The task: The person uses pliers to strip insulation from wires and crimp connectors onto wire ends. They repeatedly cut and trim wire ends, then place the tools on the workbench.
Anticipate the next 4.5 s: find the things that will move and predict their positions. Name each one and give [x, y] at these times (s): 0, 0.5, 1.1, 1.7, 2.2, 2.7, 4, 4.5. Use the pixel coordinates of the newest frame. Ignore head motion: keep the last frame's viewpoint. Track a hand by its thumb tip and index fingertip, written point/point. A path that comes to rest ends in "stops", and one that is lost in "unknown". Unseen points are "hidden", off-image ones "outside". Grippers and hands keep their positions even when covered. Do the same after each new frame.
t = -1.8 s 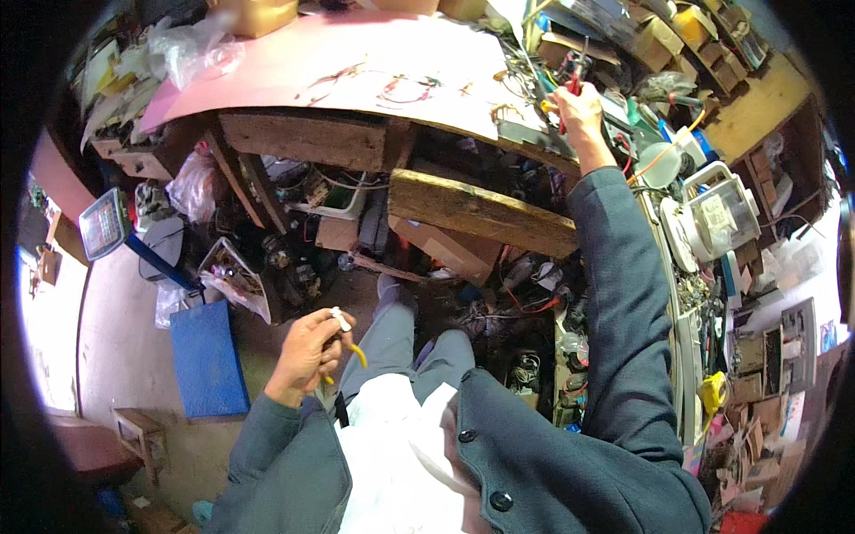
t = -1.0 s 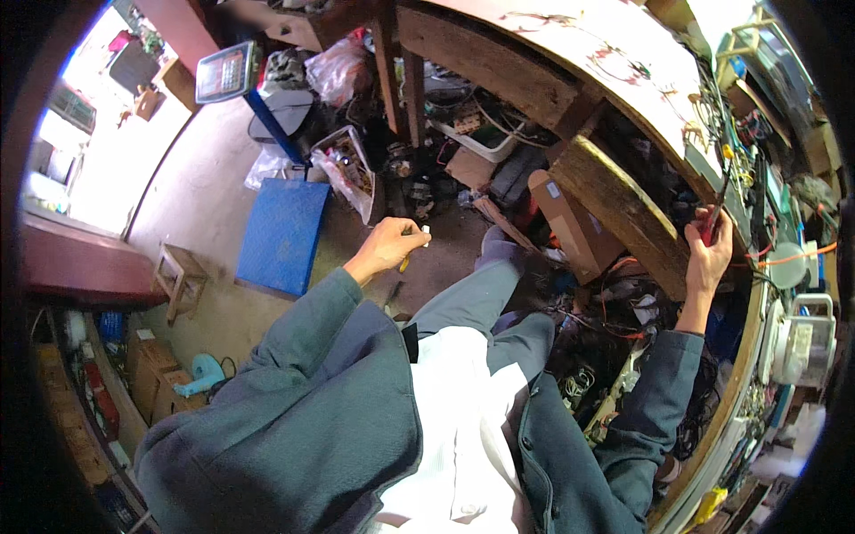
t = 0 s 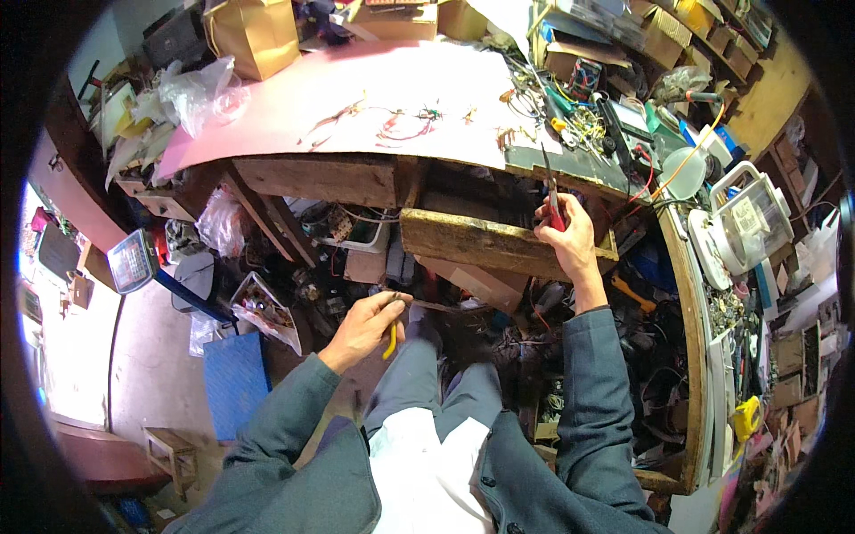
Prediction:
red-handled cutting shears: [553, 198] [550, 198] [540, 194] [538, 197] [542, 197] [419, 99] [483, 82] [447, 65]
white pronged connector with yellow and orange wires: [469, 115] [469, 115] [469, 115] hidden hidden hidden [355, 210] [387, 206]
bunch of thin colored wires: [406, 125] [406, 125] [415, 103] [460, 103] [401, 113] [394, 128] [427, 135] [431, 143]
left hand: [399, 305]/[411, 300] [431, 197]/[437, 196] [413, 122]/[404, 112] [478, 107]/[462, 99] [432, 148]/[433, 140] [423, 179]/[411, 171] [361, 216]/[363, 207] [385, 218]/[388, 202]
right hand: [537, 228]/[545, 204] [536, 230]/[545, 207] [531, 232]/[539, 205] [528, 232]/[540, 205] [534, 233]/[543, 206] [428, 133]/[445, 105] [472, 108]/[482, 98] [429, 102]/[451, 81]

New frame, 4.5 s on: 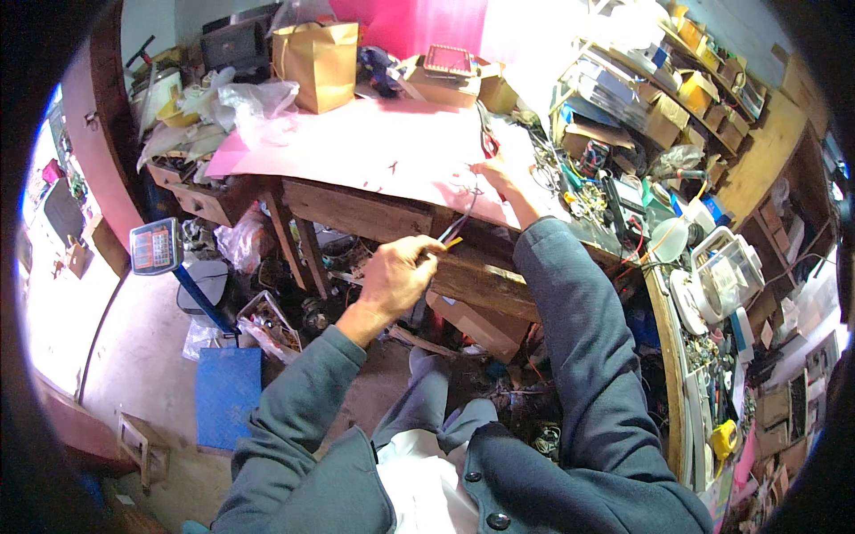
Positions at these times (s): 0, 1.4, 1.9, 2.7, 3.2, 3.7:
red-handled cutting shears: [488, 138] [556, 136] [459, 269] [460, 317] [450, 335] [458, 343]
small yellow-handled pliers: hidden [367, 340] [369, 366] [378, 381] stops
white pronged connector with yellow and orange wires: [438, 247] [388, 275] [398, 314] [416, 338] [429, 342] [421, 333]
bunch of thin colored wires: [472, 203] [393, 218] hidden hidden hidden hidden
left hand: [434, 257]/[437, 245] [392, 288]/[388, 272] [408, 321]/[405, 304] [411, 343]/[424, 331] [423, 345]/[427, 338] [413, 336]/[412, 336]
right hand: [469, 167]/[488, 152] [538, 143]/[548, 134] [449, 310]/[445, 285] [439, 348]/[443, 332] [438, 365]/[436, 354] [441, 369]/[444, 356]

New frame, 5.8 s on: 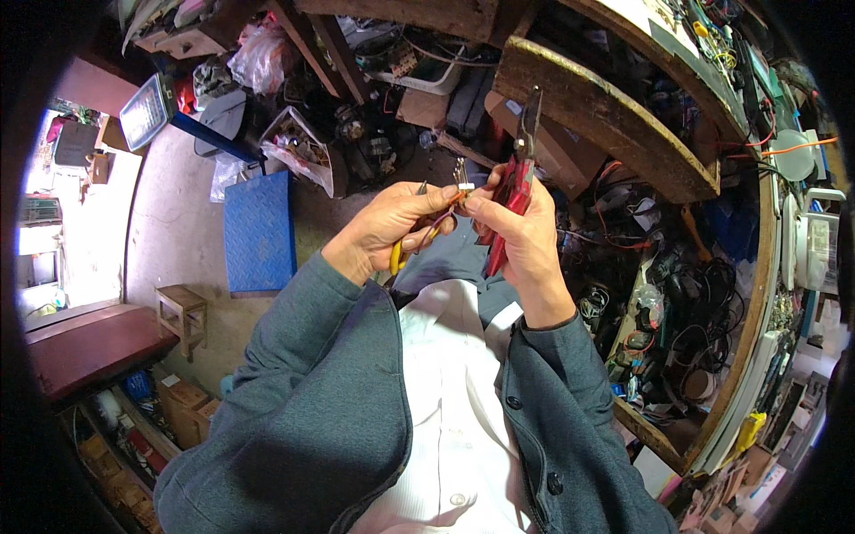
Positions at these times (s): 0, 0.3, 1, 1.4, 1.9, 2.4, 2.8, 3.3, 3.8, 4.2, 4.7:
red-handled cutting shears: [521, 167] [521, 167] [518, 166] [514, 174] [480, 242] [471, 245] [471, 246] [471, 247] [480, 243] [479, 246] [492, 262]
small yellow-handled pliers: [397, 251] [399, 253] [408, 255] [411, 253] [376, 222] [373, 168] [377, 178] [383, 190] [382, 212] [382, 230] [383, 250]
white pronged connector with yellow and orange wires: [464, 186] [463, 186] [454, 184] [455, 185] [417, 147] [424, 158] [430, 166] [435, 179] [430, 196] [429, 197] [421, 178]
left hand: [447, 185]/[461, 205] [446, 184]/[463, 205] [439, 190]/[460, 200] [436, 186]/[452, 196] [402, 145]/[411, 155] [409, 155]/[414, 164] [415, 162]/[417, 165] [420, 179]/[420, 173] [414, 196]/[414, 188] [416, 194]/[416, 186] [410, 180]/[421, 186]
right hand: [471, 199]/[493, 181] [470, 198]/[491, 181] [466, 201]/[490, 182] [462, 202]/[491, 184] [456, 276]/[459, 234] [456, 285]/[453, 251] [455, 286]/[455, 255] [466, 281]/[473, 260] [487, 260]/[497, 247] [486, 263]/[502, 257] [478, 278]/[496, 268]

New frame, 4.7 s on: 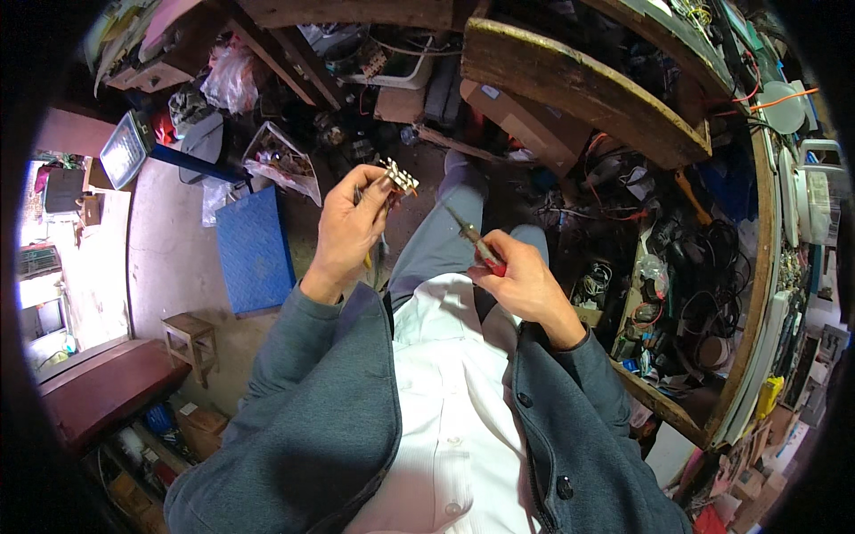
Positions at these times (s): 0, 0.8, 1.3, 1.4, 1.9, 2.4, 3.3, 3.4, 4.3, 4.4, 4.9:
red-handled cutting shears: [484, 252] [505, 196] [492, 221] [496, 218] [496, 203] [566, 182] outside outside [519, 163] [525, 161] [513, 172]
small yellow-handled pliers: [369, 256] [387, 282] hidden hidden hidden [368, 255] [355, 254] [340, 246] [391, 250] [393, 252] [408, 260]
white pronged connector with yellow and orange wires: [398, 178] [444, 221] [446, 220] [445, 219] [427, 200] [387, 165] [375, 152] [353, 144] [434, 171] [440, 175] [454, 183]
white pronged connector with gray wire: hidden [458, 221] [460, 217] [463, 219] [464, 210] [496, 191] hidden hidden hidden hidden hidden
left hand: [387, 181]/[399, 185] [437, 221]/[440, 238] [456, 236]/[443, 221] [457, 239]/[443, 215] [432, 208]/[427, 210] [372, 172]/[406, 180] [358, 159]/[388, 169] [329, 151]/[362, 148] [411, 166]/[417, 180] [418, 170]/[422, 183] [426, 177]/[437, 193]
right hand: [470, 271]/[488, 259] [461, 230]/[475, 217] [464, 231]/[481, 210] [465, 232]/[481, 210] [473, 220]/[487, 207] [508, 199]/[523, 197] outside outside [465, 201]/[476, 176] [465, 195]/[478, 171] [452, 202]/[473, 183]

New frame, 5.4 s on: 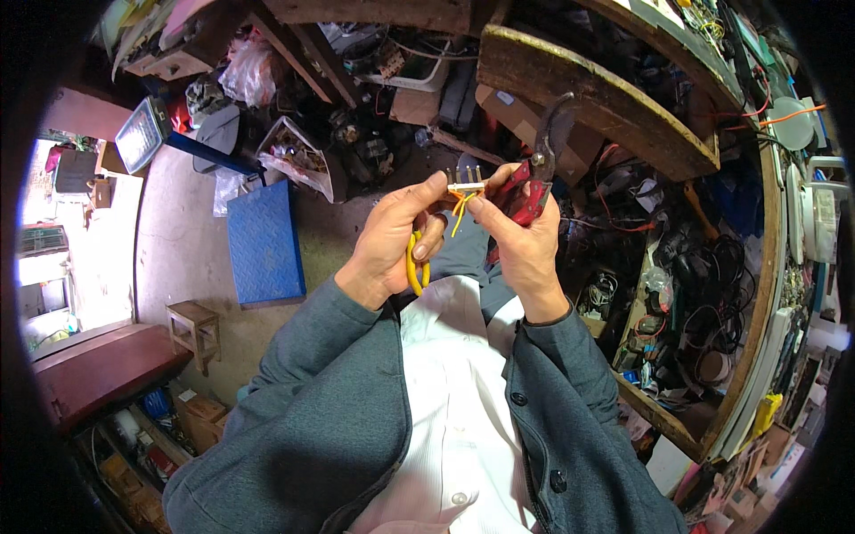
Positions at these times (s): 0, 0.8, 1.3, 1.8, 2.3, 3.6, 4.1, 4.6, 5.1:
red-handled cutting shears: [534, 178] [527, 181] [529, 178] [512, 185] [472, 242] [467, 251] [464, 255] [463, 261] [457, 261]
small yellow-handled pliers: [417, 259] [414, 268] [408, 267] [403, 258] [375, 198] hidden hidden [380, 258] hidden
white pronged connector with yellow and orange wires: [466, 187] [460, 191] [462, 193] [443, 177] [419, 164] [433, 199] [431, 206] [412, 186] [421, 195]
left hand: [436, 179]/[458, 199] [457, 202]/[454, 198] [455, 205]/[455, 204] [432, 182]/[439, 189] [415, 177]/[408, 167] [398, 212]/[418, 193] [402, 219]/[418, 203] [406, 199]/[409, 192] [405, 205]/[411, 191]
right hand: [474, 201]/[493, 182] [467, 205]/[485, 189] [470, 209]/[482, 190] [466, 213]/[476, 198] [455, 273]/[460, 265] [456, 285]/[467, 273] [450, 277]/[465, 268] [447, 291]/[456, 279] [444, 295]/[452, 286]

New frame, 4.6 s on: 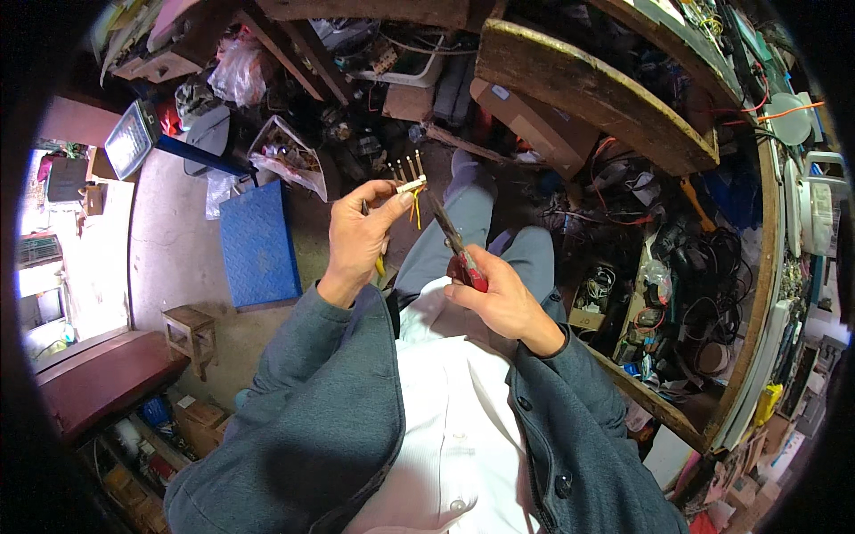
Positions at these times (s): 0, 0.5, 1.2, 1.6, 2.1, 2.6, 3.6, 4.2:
white pronged connector with yellow and orange wires: [410, 184] [421, 193] [427, 193] [430, 196] [436, 194] [425, 185] [429, 193] [430, 193]
left hand: [405, 198]/[408, 190] [404, 204]/[410, 189] [401, 208]/[395, 191] [414, 211]/[411, 202] [422, 209]/[419, 201] [412, 198]/[413, 192] [414, 209]/[409, 198] [417, 212]/[414, 204]
right hand: [449, 291]/[457, 277] [446, 295]/[453, 285] [452, 285]/[465, 276] [459, 285]/[470, 273] [464, 279]/[478, 274] [463, 279]/[474, 262] [456, 297]/[465, 282] [465, 287]/[476, 271]

